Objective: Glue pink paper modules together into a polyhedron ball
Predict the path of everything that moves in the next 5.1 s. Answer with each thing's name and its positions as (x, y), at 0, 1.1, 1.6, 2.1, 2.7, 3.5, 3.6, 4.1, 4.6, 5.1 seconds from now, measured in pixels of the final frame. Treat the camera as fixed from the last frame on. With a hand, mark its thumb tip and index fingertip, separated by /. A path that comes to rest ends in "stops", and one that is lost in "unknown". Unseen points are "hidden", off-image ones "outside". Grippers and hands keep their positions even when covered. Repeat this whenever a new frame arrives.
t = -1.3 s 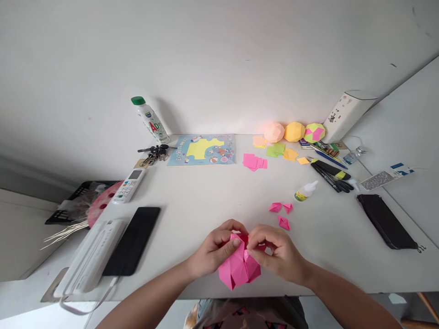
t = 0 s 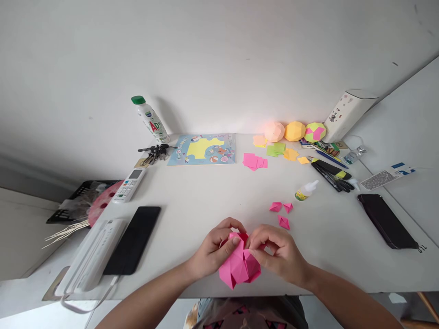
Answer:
pink paper polyhedron ball: (239, 260) (239, 261) (239, 262) (241, 262) (240, 261) (240, 263) (240, 263) (245, 257) (243, 248) (245, 252)
left hand: (239, 236)/(242, 254) (240, 236)/(242, 254) (240, 238)/(242, 255) (242, 244)/(246, 255) (240, 241)/(243, 252) (244, 247)/(245, 257) (246, 253)/(247, 259) (240, 251)/(241, 255) (242, 246)/(242, 248) (242, 244)/(239, 255)
right hand: (252, 248)/(254, 256) (253, 249)/(255, 257) (253, 252)/(253, 258) (246, 251)/(250, 250) (249, 248)/(249, 240) (247, 252)/(247, 244) (247, 252)/(248, 244) (258, 233)/(256, 228) (250, 237)/(251, 243) (249, 241)/(250, 248)

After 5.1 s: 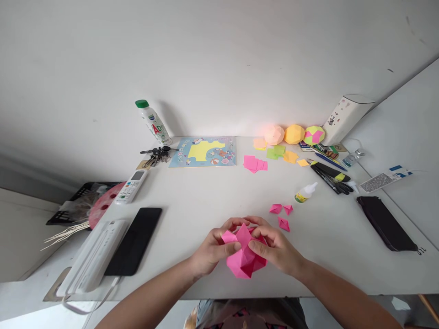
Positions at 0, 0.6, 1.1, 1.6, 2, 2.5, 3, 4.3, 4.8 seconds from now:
pink paper polyhedron ball: (245, 252) (246, 256) (246, 257) (245, 257) (239, 234) (242, 235) (243, 233) (242, 240) (245, 242)
left hand: (242, 245)/(239, 256) (238, 237)/(244, 245) (238, 235)/(243, 243) (237, 234)/(243, 239) (225, 218)/(233, 219) (228, 222)/(241, 214) (231, 228)/(236, 207) (229, 236)/(238, 213) (251, 276)/(244, 216)
right hand: (249, 242)/(251, 248) (248, 245)/(253, 252) (248, 246)/(253, 252) (248, 245)/(250, 252) (254, 225)/(248, 217) (259, 222)/(247, 214) (254, 233)/(249, 220) (253, 226)/(247, 235) (253, 229)/(254, 240)

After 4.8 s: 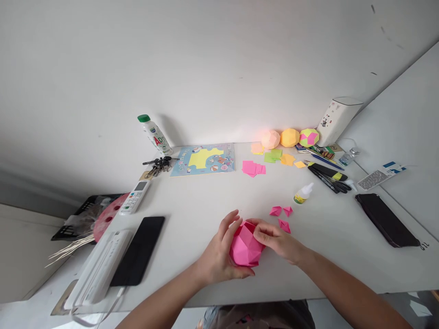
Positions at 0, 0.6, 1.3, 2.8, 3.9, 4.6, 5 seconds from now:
pink paper polyhedron ball: (246, 245) (245, 240) (241, 235) (244, 241) (239, 226) (246, 230) (245, 229)
left hand: (254, 279)/(243, 219) (248, 260)/(240, 219) (245, 248)/(236, 217) (214, 262)/(234, 208) (236, 242)/(224, 206) (248, 261)/(231, 208) (244, 249)/(228, 208)
right hand: (253, 231)/(255, 243) (257, 238)/(247, 232) (257, 231)/(251, 237) (261, 254)/(262, 229) (252, 240)/(244, 238) (254, 236)/(246, 225) (257, 228)/(247, 225)

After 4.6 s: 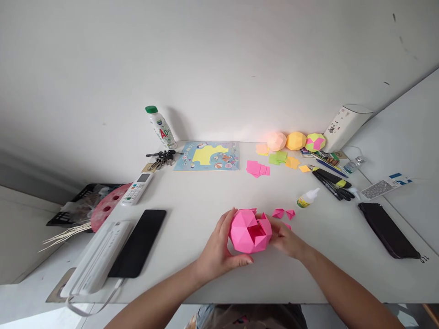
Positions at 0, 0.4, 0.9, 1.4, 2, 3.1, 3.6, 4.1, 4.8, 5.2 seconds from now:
pink paper polyhedron ball: (250, 231) (249, 230) (247, 226) (244, 222) (246, 248) (258, 232) (256, 227) (253, 246) (252, 239) (253, 240)
left hand: (251, 263)/(237, 208) (247, 250)/(232, 207) (243, 241)/(230, 204) (238, 234)/(228, 202) (233, 228)/(249, 219) (233, 246)/(259, 237) (232, 240)/(252, 223) (242, 252)/(255, 231) (247, 250)/(251, 238) (242, 251)/(246, 248)
right hand: (258, 237)/(250, 225) (260, 230)/(250, 226) (268, 230)/(252, 227) (262, 228)/(250, 222) (263, 239)/(256, 223) (275, 233)/(265, 214) (273, 231)/(266, 213) (268, 231)/(260, 226) (257, 248)/(259, 252) (258, 247)/(260, 249)

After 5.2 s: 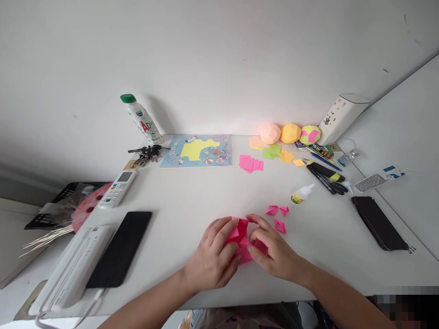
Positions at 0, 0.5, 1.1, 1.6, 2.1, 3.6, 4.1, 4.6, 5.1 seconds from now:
pink paper polyhedron ball: (245, 240) (237, 235) (244, 243) (235, 226) (234, 226) (235, 227) stops
small glue bottle with yellow label: (301, 194) (301, 194) (300, 186) (274, 226) (248, 220) (246, 226) (244, 228) (244, 232) (243, 233)
left hand: (234, 253)/(238, 249) (226, 233)/(227, 242) (234, 250)/(237, 253) (232, 233)/(231, 237) (231, 237)/(232, 236) (233, 237)/(236, 235) stops
right hand: (250, 247)/(252, 249) (304, 201)/(323, 188) (292, 192)/(299, 180) (270, 232)/(283, 212) (241, 220)/(246, 212) (239, 227)/(241, 219) (237, 229)/(239, 223) (236, 233)/(240, 226) (237, 232)/(240, 227)

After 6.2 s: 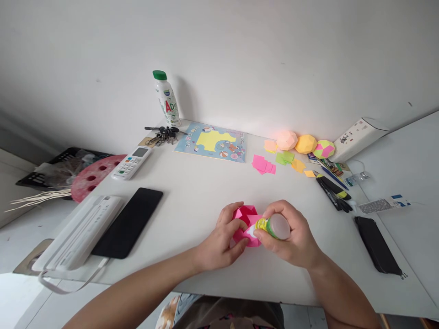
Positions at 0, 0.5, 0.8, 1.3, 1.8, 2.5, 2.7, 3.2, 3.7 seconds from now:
pink paper polyhedron ball: (248, 226) (248, 226) (249, 226) (251, 227) (253, 231) (257, 240) stops
small glue bottle with yellow label: (270, 227) (273, 227) (270, 227) (308, 204) (308, 196) (315, 198) stops
left hand: (244, 239)/(249, 233) (243, 239)/(249, 234) (243, 239)/(249, 233) (243, 238)/(246, 234) (242, 244)/(250, 245) (247, 253)/(253, 256) (249, 254)/(255, 259) (249, 254)/(254, 257) (247, 252)/(254, 255)
right hand: (257, 229)/(267, 222) (259, 230)/(270, 225) (257, 231)/(268, 225) (314, 194)/(316, 193) (299, 199)/(305, 194) (264, 247)/(259, 247) (264, 246)/(256, 243) (262, 248)/(256, 246) (261, 252)/(262, 252)

